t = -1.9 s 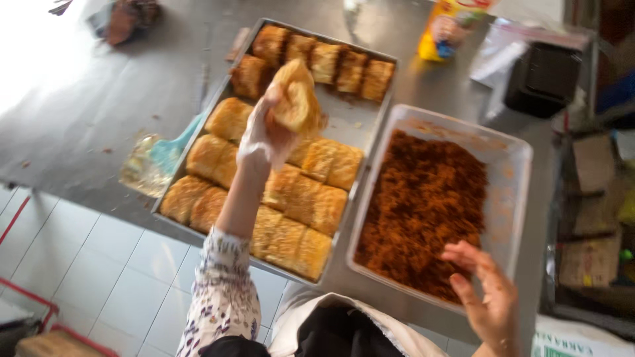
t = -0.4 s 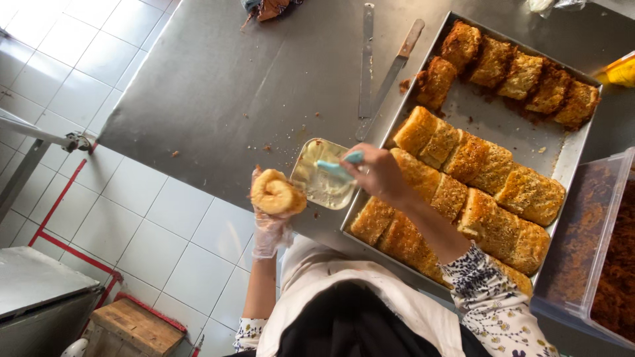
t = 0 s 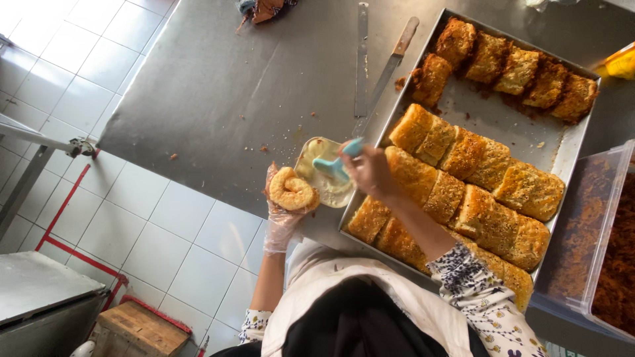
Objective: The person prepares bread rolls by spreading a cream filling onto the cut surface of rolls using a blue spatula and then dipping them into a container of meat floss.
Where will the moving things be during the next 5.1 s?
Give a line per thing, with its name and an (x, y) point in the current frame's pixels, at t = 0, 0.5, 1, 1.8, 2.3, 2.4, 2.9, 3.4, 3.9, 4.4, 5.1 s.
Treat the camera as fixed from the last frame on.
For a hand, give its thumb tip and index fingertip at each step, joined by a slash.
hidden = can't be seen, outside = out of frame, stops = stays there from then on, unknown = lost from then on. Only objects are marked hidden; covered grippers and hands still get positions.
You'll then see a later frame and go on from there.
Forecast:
light blue silicone spatula brush: (337, 162) (379, 163) (399, 165) (401, 178) (419, 166) (413, 166) (392, 173) (414, 166) (417, 163) (359, 158) (331, 167)
golden sesame bread roll: (293, 190) (311, 168) (323, 160) (322, 164) (325, 169) (329, 168) (328, 159) (328, 165) (344, 164) (274, 177) (300, 185)
left hand: (314, 206)/(274, 169) (353, 179)/(309, 146) (356, 173)/(311, 152) (349, 174)/(314, 159) (349, 177)/(302, 158) (356, 176)/(306, 158) (352, 174)/(313, 143) (350, 184)/(312, 138) (364, 189)/(310, 155) (274, 209)/(221, 158) (302, 202)/(263, 176)
right hand: (340, 153)/(341, 153) (410, 150)/(405, 148) (424, 159)/(417, 155) (418, 170)/(418, 168) (436, 160)/(436, 155) (424, 161)/(423, 157) (411, 175)/(413, 172) (429, 162)/(430, 158) (447, 158)/(438, 160) (364, 152)/(362, 151) (334, 171)/(333, 168)

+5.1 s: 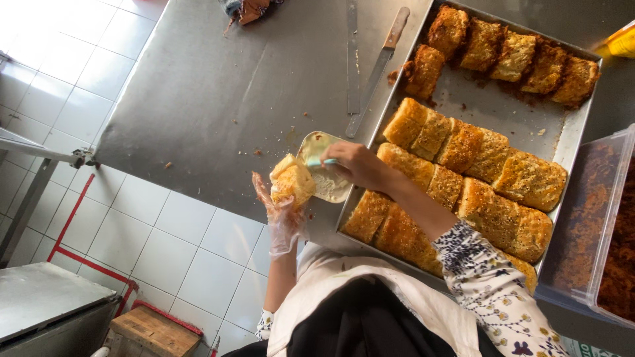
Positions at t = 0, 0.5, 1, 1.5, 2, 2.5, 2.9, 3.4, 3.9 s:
light blue silicone spatula brush: (319, 162) (371, 153) (372, 148) (377, 154) (389, 137) (371, 170) (393, 147) (391, 148) (406, 133)
golden sesame bread roll: (292, 181) (285, 156) (291, 134) (297, 136) (309, 154) (291, 137) (315, 146) (318, 153) (320, 161)
left hand: (294, 198)/(254, 174) (285, 178)/(254, 132) (299, 155)/(249, 117) (304, 161)/(260, 117) (305, 181)/(286, 122) (285, 152)/(256, 123) (342, 168)/(288, 122) (347, 177)/(274, 126) (304, 183)/(296, 128)
right hand: (325, 165)/(323, 162) (400, 135)/(393, 137) (409, 140)/(399, 140) (415, 151)/(405, 149) (426, 140)/(412, 136) (402, 169)/(395, 166) (439, 146)/(431, 143) (422, 148)/(417, 146) (456, 135)/(451, 131)

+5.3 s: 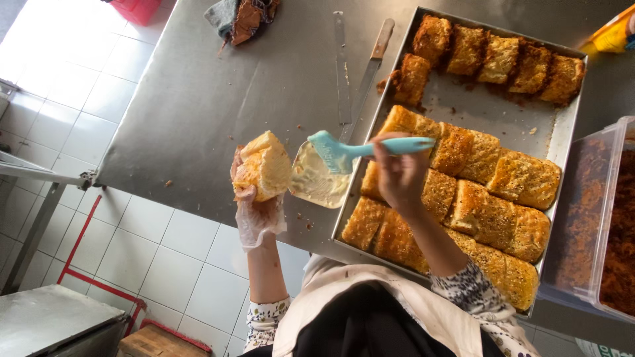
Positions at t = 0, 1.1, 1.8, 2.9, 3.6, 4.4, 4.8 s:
light blue silicone spatula brush: (361, 151) (375, 150) (385, 152) stops
golden sesame bread roll: (263, 167) (284, 173) (318, 170) outside stops
golden sesame bread roll: (541, 184) (541, 184) (541, 184) (541, 184) (545, 185) (544, 118) (442, 74)
left hand: (254, 188)/(238, 153) (271, 193)/(273, 159) (344, 203)/(309, 140) (531, 144)/(563, 69) (571, 220)/(592, 151) (583, 130)/(577, 111) (448, 81)/(471, 61)
right hand: (376, 144)/(372, 145) (412, 144)/(400, 141) (389, 166)/(431, 135) outside outside outside outside

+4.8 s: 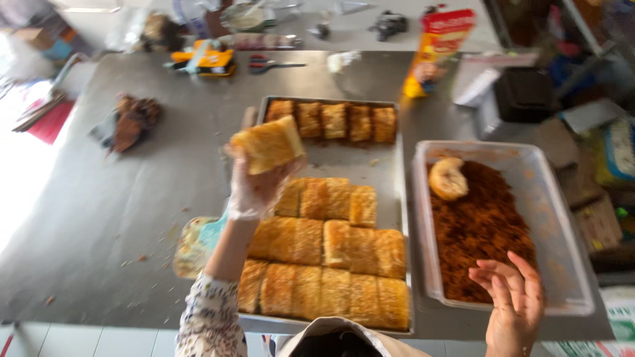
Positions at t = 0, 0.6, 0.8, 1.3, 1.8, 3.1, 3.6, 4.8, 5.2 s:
light blue silicone spatula brush: (210, 234) (226, 223) (230, 223) (190, 235) (196, 233) (177, 239) (178, 237) (183, 224) (182, 218)
golden sesame bread roll: (268, 145) (123, 261) (113, 271) (168, 257) (156, 262) (134, 259) (168, 234) (172, 234) (181, 242)
left hand: (243, 154)/(274, 134) (98, 294)/(111, 262) (113, 293)/(101, 269) (149, 272)/(152, 259) (134, 279)/(141, 252) (127, 273)/(107, 245) (179, 250)/(121, 231) (182, 248)/(135, 231) (186, 255)/(136, 241)
right hand: (499, 275)/(507, 256) (238, 203)/(230, 193) (239, 204)/(236, 198) (177, 235)/(178, 232) (191, 230)/(192, 229) (188, 227)/(184, 229) (194, 222)/(193, 221) (211, 212)/(211, 208) (211, 210)/(213, 205)

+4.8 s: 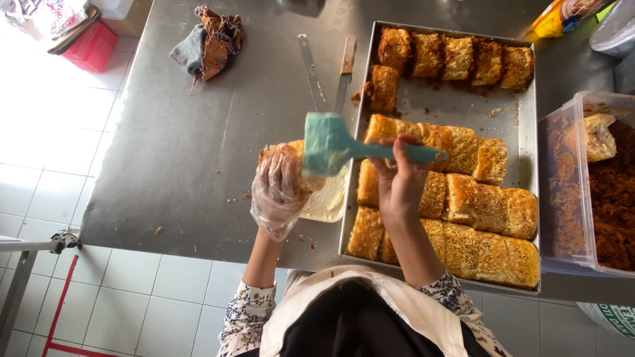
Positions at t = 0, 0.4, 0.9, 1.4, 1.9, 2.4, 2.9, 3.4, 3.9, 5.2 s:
light blue silicone spatula brush: (363, 150) (364, 144) (368, 143) (357, 170) (363, 172) (369, 165) (344, 161) (309, 181) (354, 175) (384, 175)
golden sesame bread roll: (298, 167) (304, 175) (301, 169) (283, 163) (282, 168) (284, 173) (283, 181) (245, 197) (259, 185) (302, 185)
left hand: (316, 180)/(291, 157) (318, 188)/(289, 168) (311, 180)/(302, 161) (311, 177)/(282, 156) (301, 178)/(271, 161) (305, 178)/(262, 160) (290, 195)/(234, 155) (252, 223)/(182, 188) (262, 200)/(223, 163) (289, 211)/(272, 140)
right hand: (393, 139)/(392, 135) (396, 136)/(396, 131) (391, 143)/(392, 135) (382, 164)/(383, 157) (381, 157)/(379, 152) (390, 152)/(388, 147) (366, 147)/(364, 143) (310, 166)/(310, 165) (364, 164)/(363, 162) (414, 155)/(418, 149)

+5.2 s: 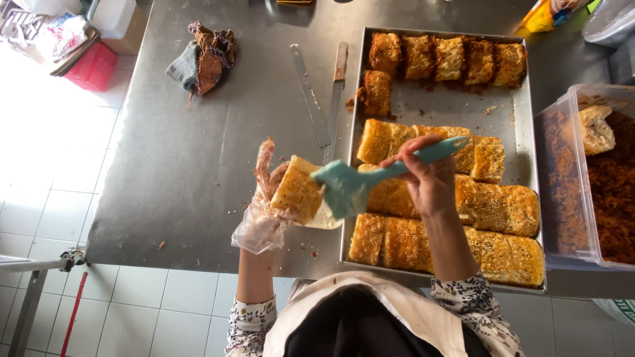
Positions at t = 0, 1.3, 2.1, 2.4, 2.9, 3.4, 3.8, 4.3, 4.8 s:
light blue silicone spatula brush: (379, 176) (373, 185) (373, 178) (410, 180) outside outside outside outside outside
golden sesame bread roll: (299, 189) (279, 172) (286, 169) (325, 168) outside outside stops
golden sesame bread roll: (488, 160) (488, 160) (488, 160) (488, 160) (488, 160) (488, 160) (488, 160) (490, 142) (519, 114)
left hand: (285, 215)/(268, 146) (277, 193)/(277, 148) (287, 184)/(279, 148) (334, 184)/(319, 140) outside outside (505, 171)/(484, 118) (495, 131)/(513, 108) (540, 133)/(520, 89)
right hand: (408, 154)/(411, 149) (407, 184)/(411, 179) (404, 178)/(408, 174) (441, 184)/(443, 180) outside outside outside outside outside

